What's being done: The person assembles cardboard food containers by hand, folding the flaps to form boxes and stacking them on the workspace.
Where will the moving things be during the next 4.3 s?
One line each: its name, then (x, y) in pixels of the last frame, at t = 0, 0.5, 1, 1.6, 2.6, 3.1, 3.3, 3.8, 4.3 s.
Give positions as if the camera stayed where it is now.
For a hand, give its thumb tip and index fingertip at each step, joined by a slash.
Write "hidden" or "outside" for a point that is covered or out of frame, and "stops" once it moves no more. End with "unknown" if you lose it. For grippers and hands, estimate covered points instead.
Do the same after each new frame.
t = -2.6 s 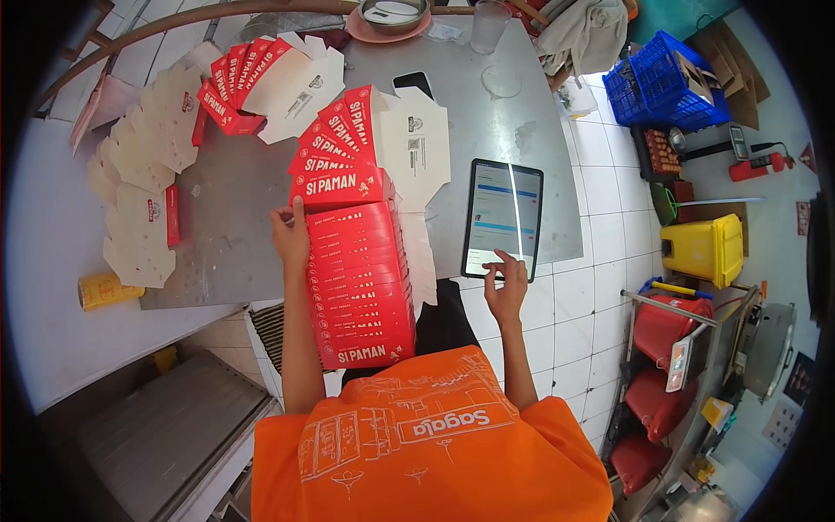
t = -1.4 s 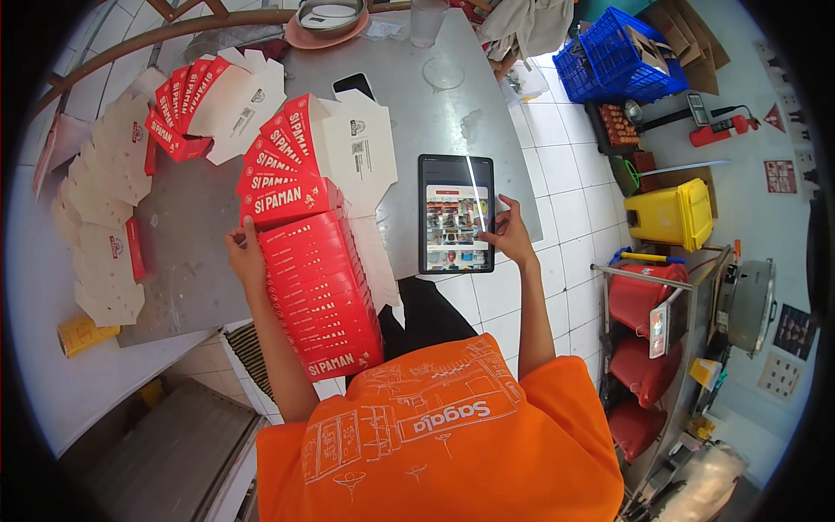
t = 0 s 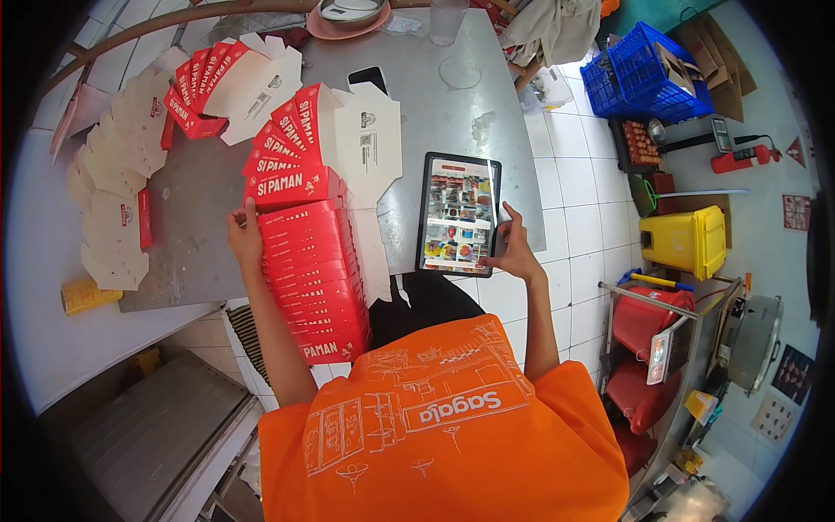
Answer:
right hand: (481, 266)/(506, 204) (486, 224)/(517, 195) (474, 244)/(515, 194) (483, 228)/(518, 191) (457, 260)/(491, 199) (462, 265)/(494, 204) (464, 263)/(499, 203) (478, 260)/(508, 206) (487, 229)/(517, 196)

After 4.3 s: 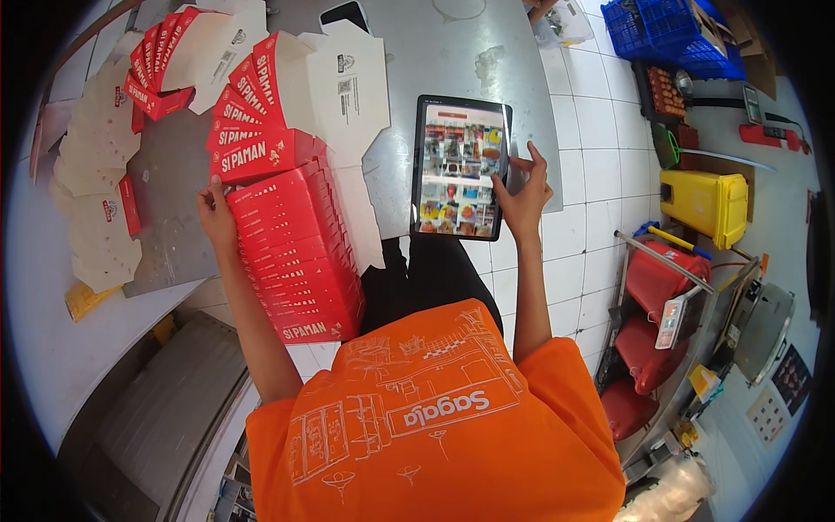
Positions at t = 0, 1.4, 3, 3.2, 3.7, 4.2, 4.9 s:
right hand: (496, 183)/(532, 146) (497, 190)/(502, 161) (487, 230)/(512, 166) (489, 231)/(520, 165) (488, 218)/(522, 158) (485, 208)/(520, 153) (478, 195)/(522, 151)

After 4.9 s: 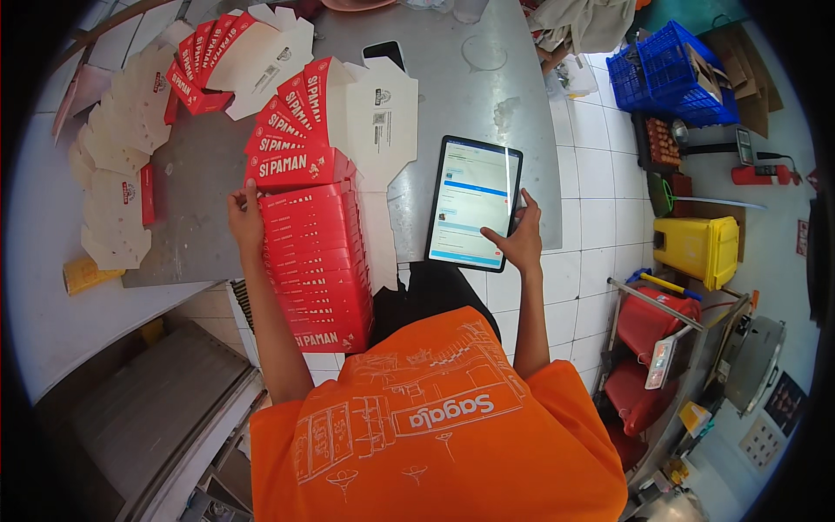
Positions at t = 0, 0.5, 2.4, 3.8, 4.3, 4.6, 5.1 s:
right hand: (485, 231)/(527, 193) (493, 229)/(532, 191) (457, 231)/(511, 188) (509, 215)/(520, 197) (521, 217)/(532, 196) (526, 220)/(536, 201) (533, 221)/(539, 198)

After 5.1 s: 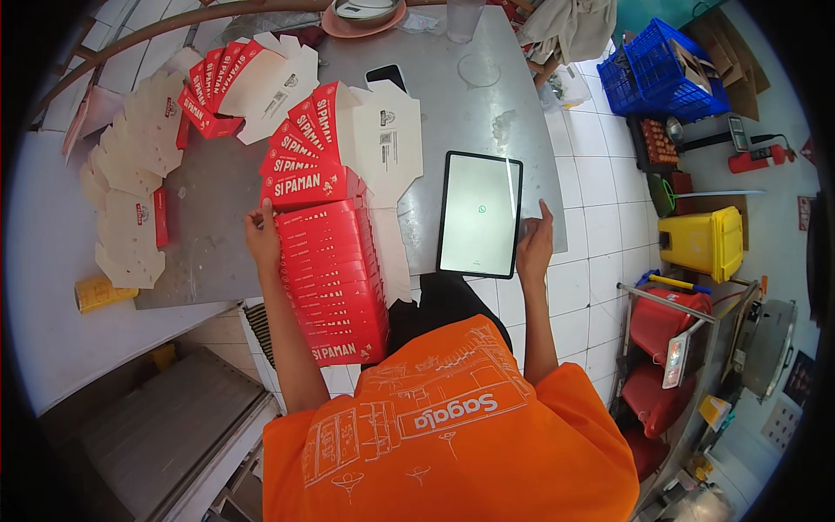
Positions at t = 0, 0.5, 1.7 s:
right hand: (537, 228)/(541, 204) (532, 223)/(545, 197) (487, 219)/(489, 191)

